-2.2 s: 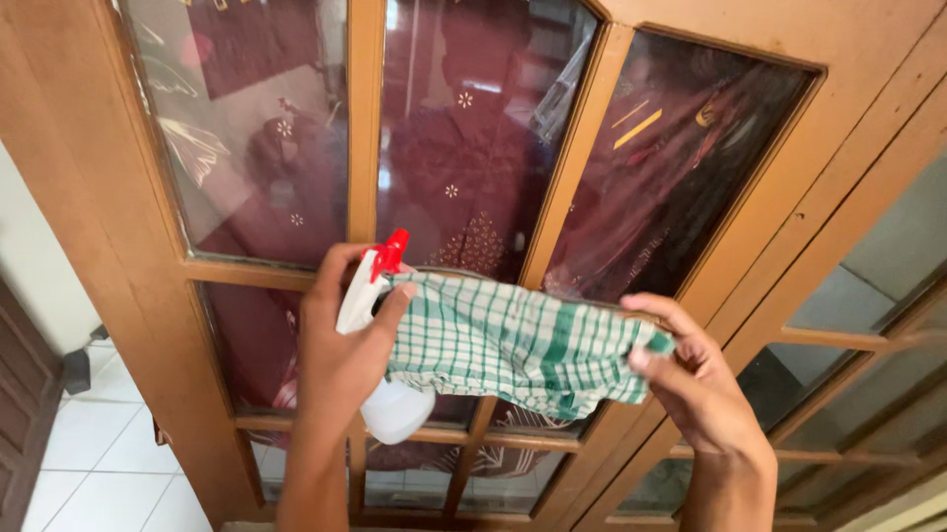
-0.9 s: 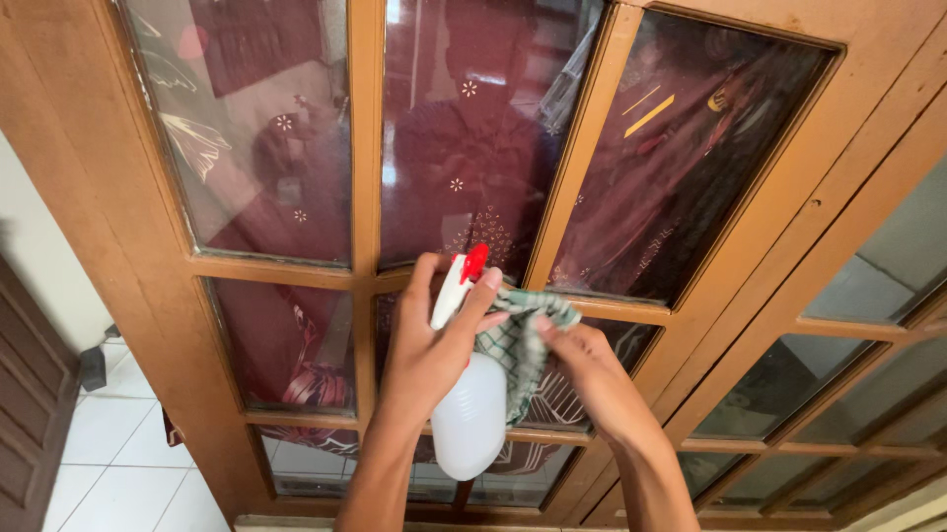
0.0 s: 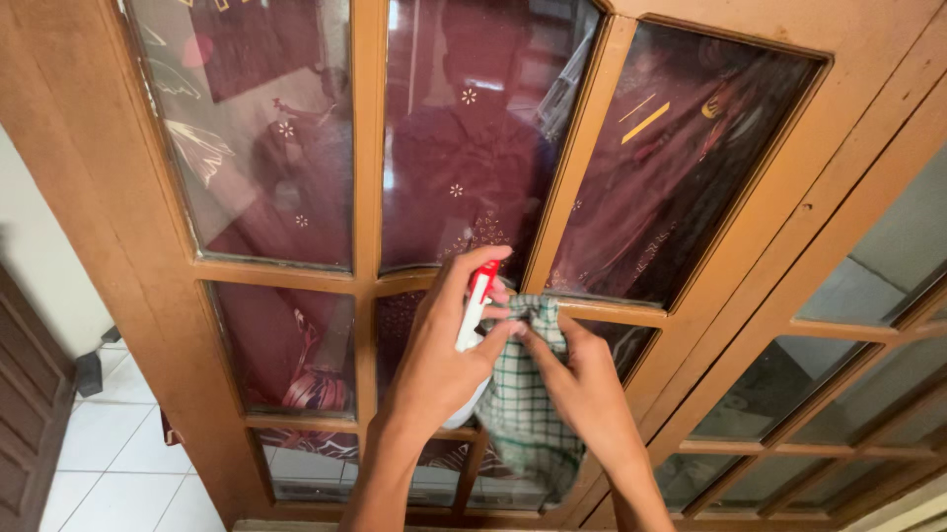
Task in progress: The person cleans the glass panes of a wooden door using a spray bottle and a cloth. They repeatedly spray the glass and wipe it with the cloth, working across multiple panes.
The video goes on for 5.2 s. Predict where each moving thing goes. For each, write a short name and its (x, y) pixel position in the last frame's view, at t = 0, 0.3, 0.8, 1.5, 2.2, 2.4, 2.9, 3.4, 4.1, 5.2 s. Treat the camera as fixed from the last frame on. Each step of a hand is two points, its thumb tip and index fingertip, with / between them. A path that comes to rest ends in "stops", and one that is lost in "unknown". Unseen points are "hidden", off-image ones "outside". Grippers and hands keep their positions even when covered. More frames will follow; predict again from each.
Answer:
white spray bottle with red nozzle: (468, 355) (474, 345) (478, 381) (466, 347) (429, 356) (441, 371) (430, 370) (433, 373) (453, 385) (453, 378)
green and white checked cloth: (530, 392) (528, 394) (538, 363) (514, 384) (537, 367) (527, 390) (517, 387) (571, 336) (535, 354) (553, 342)
left hand: (515, 326)/(505, 249) (495, 309)/(493, 248) (513, 336)/(508, 270) (501, 309)/(508, 268) (494, 307)/(458, 255) (508, 324)/(485, 264) (463, 286)/(451, 253) (448, 313)/(460, 279) (481, 343)/(484, 296) (470, 346)/(487, 298)
right hand: (526, 334)/(520, 321) (539, 322)/(527, 320) (540, 331)/(522, 322) (569, 319)/(539, 331) (588, 298)/(544, 302) (572, 303)/(533, 317) (540, 366)/(558, 280) (578, 355)/(655, 226) (549, 342)/(546, 297) (579, 309)/(579, 302)

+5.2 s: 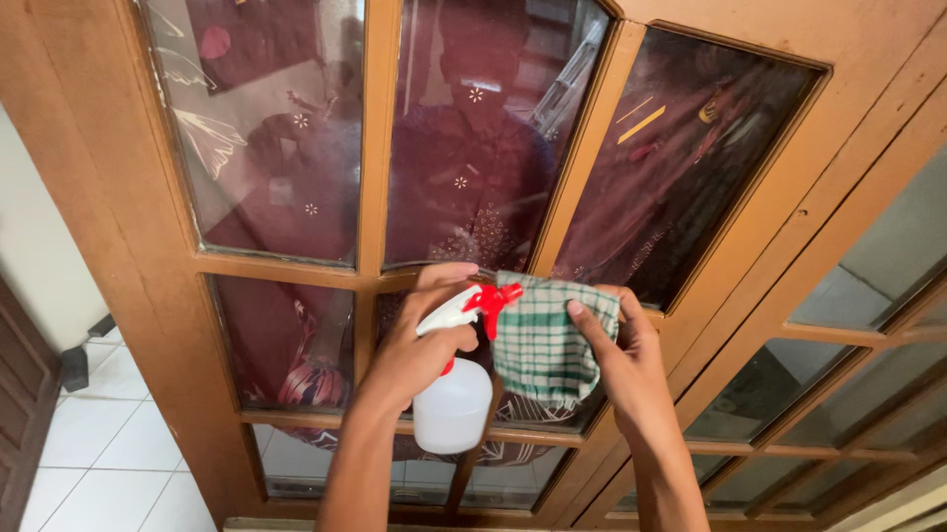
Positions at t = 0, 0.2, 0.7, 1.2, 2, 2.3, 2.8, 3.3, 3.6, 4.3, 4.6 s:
white spray bottle with red nozzle: (451, 374) (447, 397) (485, 379) (490, 402) (404, 350) (398, 351) (383, 350) stops
green and white checked cloth: (550, 340) (561, 327) (547, 325) (606, 297) (489, 219) (529, 48) (471, 195) (431, 72) (433, 171) (441, 200) (525, 40)
left hand: (469, 343)/(486, 296) (479, 362)/(479, 310) (512, 360)/(544, 340) (510, 319)/(512, 295) (407, 271)/(414, 263) (393, 267)/(400, 256) (384, 266)/(390, 257) (385, 270)/(388, 255) (384, 270)/(388, 253) (378, 270)/(382, 252) (385, 268)/(389, 257)
right hand: (577, 307)/(576, 301) (591, 301)/(581, 292) (593, 304)/(542, 353) (650, 297)/(631, 292) (464, 268)/(447, 221) (482, 126)/(490, 60) (457, 251)/(452, 213) (404, 154)/(424, 42) (418, 233)/(417, 139) (419, 259)/(433, 218) (479, 113)/(510, 65)

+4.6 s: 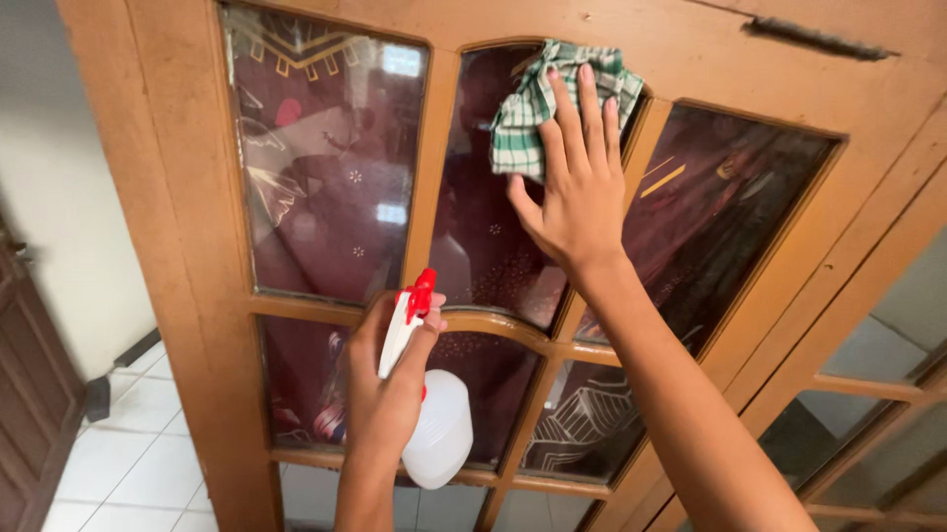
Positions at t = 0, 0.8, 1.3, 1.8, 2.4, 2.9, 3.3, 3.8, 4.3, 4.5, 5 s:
white spray bottle with red nozzle: (426, 390) (428, 395) (498, 440) (524, 455) (522, 449) (474, 410) (514, 423) (766, 420) (814, 433) (794, 419) (805, 419)
green and white checked cloth: (559, 111) (544, 302) (588, 368) (602, 415) (563, 395) (452, 320) (485, 336) (522, 324) (571, 198) (599, 240) (702, 166)
left hand: (434, 312)/(435, 301) (443, 317)/(445, 307) (538, 389)/(550, 336) (566, 411)/(553, 365) (556, 383)/(537, 358) (516, 368)/(480, 328) (549, 405)/(517, 330) (518, 328)/(483, 272) (565, 235)/(593, 175) (624, 286)/(665, 233) (720, 222)/(773, 153)
right hand: (517, 172)/(545, 131) (537, 342)/(538, 310) (628, 353)/(603, 350) (615, 377)/(607, 342) (602, 370)/(599, 345) (450, 423)/(497, 336) (506, 399)/(509, 382) (775, 392)/(766, 340) (837, 387)/(801, 341) (812, 374)/(792, 330) (817, 383)/(802, 339)

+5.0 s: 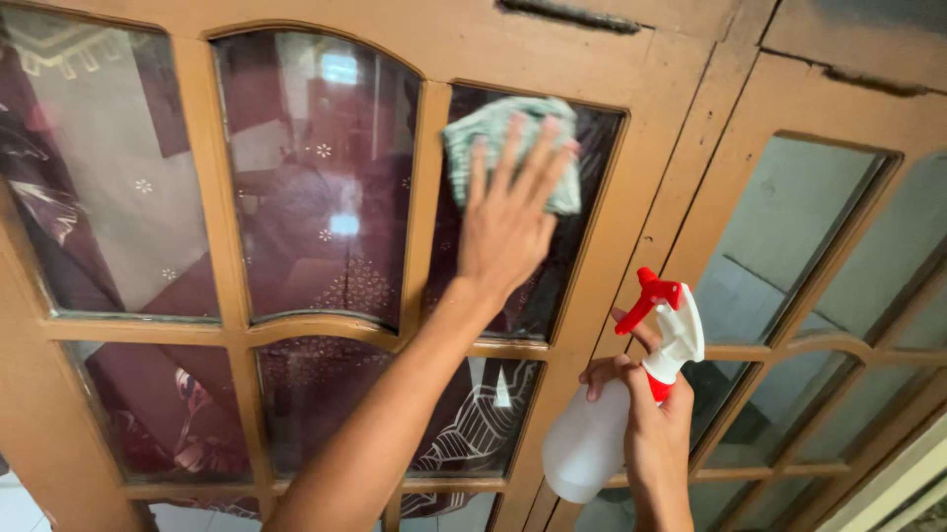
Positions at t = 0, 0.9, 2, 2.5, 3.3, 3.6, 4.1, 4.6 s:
white spray bottle with red nozzle: (621, 396) (624, 400) (625, 409) (619, 423) (652, 430) (648, 425) (633, 419) (627, 417)
green and white checked cloth: (512, 155) (557, 153) (545, 256) (541, 150) (539, 165) (556, 218) (537, 284) (562, 222)
left hand: (544, 209)/(567, 138) (577, 210)/(590, 124) (545, 308)/(579, 240) (547, 195)/(582, 118) (538, 221)/(572, 144) (557, 272)/(592, 203) (515, 318)/(564, 282) (550, 258)/(596, 205)
right hand: (627, 359)/(621, 317) (628, 363)/(621, 322) (634, 368)/(624, 325) (616, 384)/(603, 344) (657, 382)/(647, 333) (649, 382)/(636, 332) (627, 377)/(619, 327) (630, 378)/(624, 328)

